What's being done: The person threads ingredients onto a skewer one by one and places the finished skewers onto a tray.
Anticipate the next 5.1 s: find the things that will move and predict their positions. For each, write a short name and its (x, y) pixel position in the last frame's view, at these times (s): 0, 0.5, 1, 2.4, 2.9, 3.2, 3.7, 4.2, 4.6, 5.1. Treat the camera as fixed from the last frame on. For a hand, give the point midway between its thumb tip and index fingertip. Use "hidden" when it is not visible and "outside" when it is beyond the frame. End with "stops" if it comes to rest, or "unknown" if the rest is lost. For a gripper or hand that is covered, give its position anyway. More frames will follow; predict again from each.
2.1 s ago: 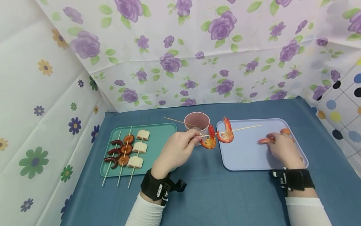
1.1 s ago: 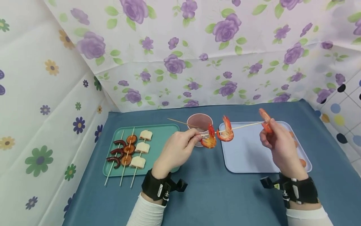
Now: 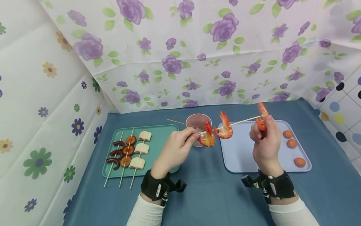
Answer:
wooden skewer with shrimp: (221, 128) (221, 128) (223, 128) (162, 115) (149, 133) (152, 141) (154, 146) stops
orange shrimp: (262, 117) (261, 118) (246, 123) (176, 99) (157, 121) (160, 131) (159, 136) stops
left hand: (197, 137) (197, 137) (198, 138) (152, 135) (142, 151) (146, 158) (150, 161) (153, 163) (152, 162) (151, 157)
right hand: (259, 121) (257, 121) (242, 128) (235, 124) (234, 124) (232, 125) (229, 126) (228, 128) (227, 128) (225, 125)

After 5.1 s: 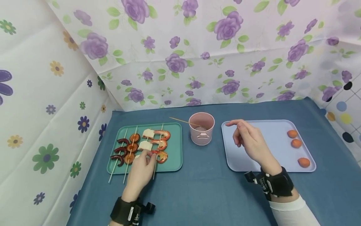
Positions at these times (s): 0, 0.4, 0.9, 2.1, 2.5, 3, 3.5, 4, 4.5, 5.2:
wooden skewer: (186, 122) (186, 122) (186, 122) (184, 122) (189, 117) (199, 123) (219, 124) (233, 121) (237, 121) (231, 123)
left hand: (154, 155) (163, 142) (180, 131) (190, 125) (189, 121) (189, 120) (188, 121) (188, 122) (190, 118) (204, 135)
right hand: (228, 124) (223, 118) (216, 116) (178, 120) (183, 119) (195, 118) (219, 118) (239, 114) (243, 114) (236, 115)

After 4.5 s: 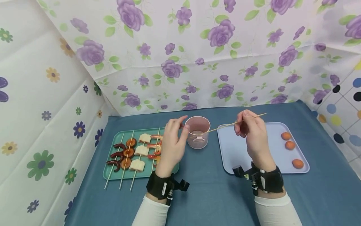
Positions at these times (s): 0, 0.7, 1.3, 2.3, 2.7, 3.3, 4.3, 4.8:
wooden skewer: (230, 124) (225, 126) (208, 118) (208, 117) (207, 118) (209, 118) (215, 128) (216, 129)
orange meatball: (298, 164) (298, 164) (298, 164) (297, 163) (289, 156) (249, 125) (247, 116) (248, 116)
left hand: (186, 121) (200, 138) (191, 133) (188, 132) (188, 132) (189, 133) (194, 139) (195, 139)
right hand: (237, 117) (230, 118) (248, 115) (288, 162) (278, 154) (240, 124) (242, 111) (242, 111)

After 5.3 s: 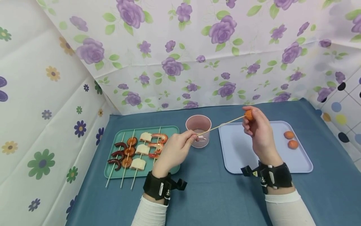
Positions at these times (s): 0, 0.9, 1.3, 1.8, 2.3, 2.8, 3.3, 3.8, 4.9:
wooden skewer: (217, 127) (216, 127) (216, 126) (218, 129) (219, 130) (226, 129) (227, 129) (224, 127) (220, 123)
orange meatball: (249, 115) (242, 117) (242, 115) (245, 116) (247, 118) (221, 133) (221, 133) (217, 131) (211, 129)
left hand: (195, 138) (194, 137) (196, 139) (197, 140) (197, 141) (206, 143) (205, 143) (202, 140) (199, 138)
right hand: (243, 109) (237, 111) (236, 114) (237, 115) (236, 118) (209, 133) (208, 135) (206, 132) (209, 126)

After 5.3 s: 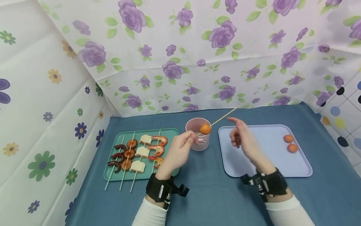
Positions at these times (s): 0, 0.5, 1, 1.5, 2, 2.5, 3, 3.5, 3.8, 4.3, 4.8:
wooden skewer: (214, 123) (211, 123) (211, 122) (211, 122) (213, 124) (222, 135) (225, 138) (225, 139) (224, 138) (227, 139) (230, 143)
orange meatball: (206, 129) (204, 128) (203, 128) (203, 128) (205, 129) (212, 138) (214, 141) (215, 142) (214, 140) (217, 141) (222, 145)
orange meatball: (292, 148) (291, 148) (292, 146) (289, 148) (266, 130) (259, 128) (259, 127) (257, 127) (251, 129) (253, 132) (236, 140)
left hand: (194, 138) (193, 137) (192, 137) (192, 137) (194, 139) (199, 146) (201, 148) (202, 148) (201, 147) (204, 148) (211, 150)
right hand: (230, 120) (286, 137) (282, 147) (279, 148) (257, 130) (250, 124) (252, 123) (250, 123) (245, 125) (243, 130) (230, 138)

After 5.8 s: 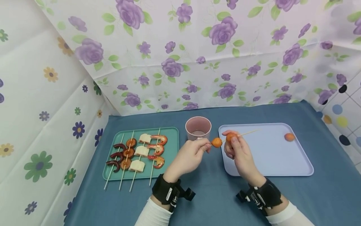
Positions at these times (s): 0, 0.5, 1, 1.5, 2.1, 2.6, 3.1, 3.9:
wooden skewer: (225, 140) (219, 135) (206, 127) (208, 130) (208, 130) (208, 130) (207, 130) (211, 132)
orange meatball: (217, 143) (211, 137) (199, 131) (201, 133) (201, 133) (201, 134) (200, 133) (203, 136)
orange meatball: (231, 137) (225, 132) (212, 123) (214, 126) (214, 127) (214, 127) (214, 126) (217, 130)
orange meatball: (289, 137) (289, 137) (289, 137) (288, 136) (289, 137) (291, 131) (278, 127) (249, 118)
left hand: (207, 148) (203, 144) (192, 138) (193, 140) (192, 140) (193, 140) (192, 140) (195, 142)
right hand: (224, 135) (230, 133) (251, 123) (281, 134) (284, 140) (283, 130) (253, 117) (244, 110)

